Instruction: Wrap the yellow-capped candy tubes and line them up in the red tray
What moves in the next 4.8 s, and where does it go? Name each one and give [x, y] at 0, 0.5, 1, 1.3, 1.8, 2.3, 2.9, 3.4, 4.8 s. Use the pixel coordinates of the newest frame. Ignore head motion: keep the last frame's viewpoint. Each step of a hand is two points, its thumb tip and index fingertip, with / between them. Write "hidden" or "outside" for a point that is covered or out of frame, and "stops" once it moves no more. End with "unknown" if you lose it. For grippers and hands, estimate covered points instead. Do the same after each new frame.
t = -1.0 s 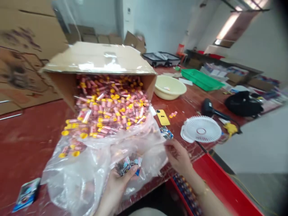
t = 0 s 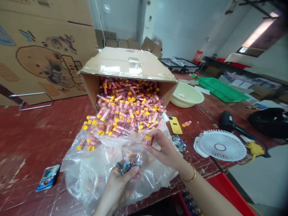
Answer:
stack of blue printed wrappers: [129, 164] [131, 167] [133, 166] [132, 162] [136, 166] [146, 173] [179, 199] [151, 178] [134, 166]
yellow-capped candy tube: [148, 141] [151, 145] [145, 150] [143, 160] [147, 165] [158, 170] outside hidden hidden
left hand: [140, 166]/[138, 164] [144, 167]/[141, 166] [145, 165]/[144, 164] [144, 156]/[144, 152] [148, 164]/[148, 161] [158, 175]/[155, 166] [192, 206]/[183, 198] [161, 179]/[159, 178] [142, 164]/[144, 166]
right hand: [148, 147]/[149, 141] [151, 152]/[151, 143] [143, 153]/[147, 144] [146, 166]/[146, 154] [145, 181]/[146, 158] [160, 174]/[160, 166] outside [212, 196]/[209, 188] [154, 144]/[154, 135]

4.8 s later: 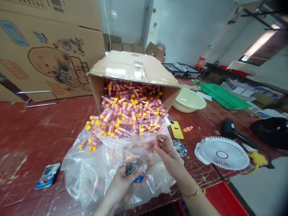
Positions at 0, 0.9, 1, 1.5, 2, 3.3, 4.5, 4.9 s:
stack of blue printed wrappers: [135, 169] [135, 170] [134, 168] [137, 167] [137, 167] [152, 175] [136, 170] [136, 172]
yellow-capped candy tube: [155, 146] [147, 158] [144, 164] [147, 168] [148, 166] hidden hidden hidden
yellow-capped candy tube: hidden hidden hidden hidden hidden hidden [155, 139] [148, 158]
left hand: [144, 167]/[145, 169] [144, 167]/[146, 168] [144, 164]/[146, 163] [147, 167]/[147, 164] [150, 170]/[148, 164] [161, 177]/[157, 173] [147, 173]/[143, 175] [149, 169]/[148, 168]
right hand: [157, 147]/[156, 138] [147, 155]/[150, 151] [146, 159]/[148, 158] [142, 186]/[146, 159] [144, 184]/[149, 161] [198, 185]/[198, 178] [155, 137]/[154, 134] [150, 154]/[150, 150]

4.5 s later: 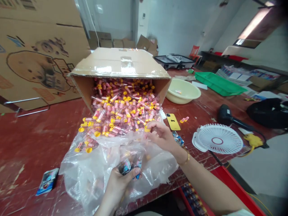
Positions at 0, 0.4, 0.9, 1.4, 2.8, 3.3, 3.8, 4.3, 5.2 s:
stack of blue printed wrappers: [130, 166] [130, 169] [130, 168] [131, 169] [163, 189] [142, 184] [128, 169] [132, 162] [134, 166]
yellow-capped candy tube: [147, 134] [140, 154] [144, 166] [145, 167] outside hidden hidden hidden hidden
yellow-capped candy tube: hidden hidden hidden hidden hidden hidden [145, 118] [151, 143] [145, 164]
left hand: [141, 168]/[138, 170] [142, 164]/[143, 163] [143, 165]/[144, 161] [145, 166]/[145, 162] [172, 189]/[173, 186] [154, 182]/[152, 182] [136, 166]/[138, 168] [144, 165]/[140, 166] [145, 163]/[146, 160]
right hand: [147, 132]/[145, 130] [142, 149]/[142, 146] [137, 184]/[143, 158] [140, 184]/[146, 161] outside [172, 150]/[168, 147] [141, 120]/[143, 112] [151, 148]/[152, 139] [138, 182]/[145, 158]

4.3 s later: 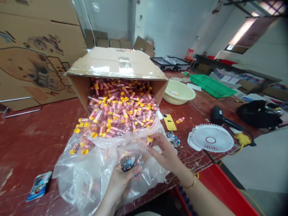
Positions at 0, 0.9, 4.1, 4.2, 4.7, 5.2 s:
stack of blue printed wrappers: [130, 163] [132, 166] [176, 186] [184, 188] [192, 196] [196, 207]
yellow-capped candy tube: [149, 143] [144, 164] [186, 188] [197, 194] [211, 205] outside
left hand: [143, 165]/[139, 166] [144, 163]/[144, 160] [193, 195]/[182, 183] [201, 201]/[187, 185] [205, 201]/[196, 192] [210, 214]/[200, 202]
right hand: [149, 148]/[151, 139] [136, 182]/[143, 158] [276, 202]/[274, 197] [239, 208]/[230, 193] [221, 210]/[221, 196] outside

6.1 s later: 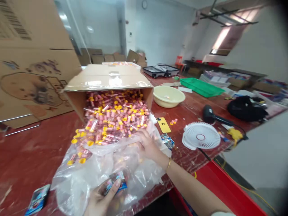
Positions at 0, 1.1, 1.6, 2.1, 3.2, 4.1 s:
stack of blue printed wrappers: [115, 183] hidden hidden [111, 139] [113, 171] [115, 170]
left hand: [123, 179]/[125, 178] [88, 131]/[93, 128] [116, 142]/[121, 143] [111, 136]/[115, 137] [122, 169]/[119, 170] [125, 172]/[121, 168]
right hand: [140, 143]/[134, 136] [106, 114]/[106, 111] [125, 128]/[125, 129] [129, 139]/[122, 134] [125, 150]/[127, 142] [123, 152]/[124, 145]

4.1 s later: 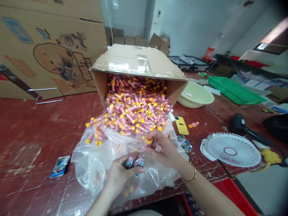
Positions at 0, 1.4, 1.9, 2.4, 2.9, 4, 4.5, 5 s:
stack of blue printed wrappers: [134, 163] [142, 168] [147, 172] [164, 192] [180, 211] [129, 162] [147, 175] [146, 179]
yellow-capped candy tube: [148, 142] [151, 159] [156, 158] outside hidden hidden hidden hidden
yellow-capped candy tube: hidden hidden hidden hidden hidden [160, 147] [159, 180] [165, 153]
left hand: [145, 168]/[140, 163] [152, 161]/[152, 163] [156, 163]/[153, 162] unknown
right hand: [146, 148]/[149, 141] [146, 173]/[153, 153] [156, 163]/[160, 156] outside unknown

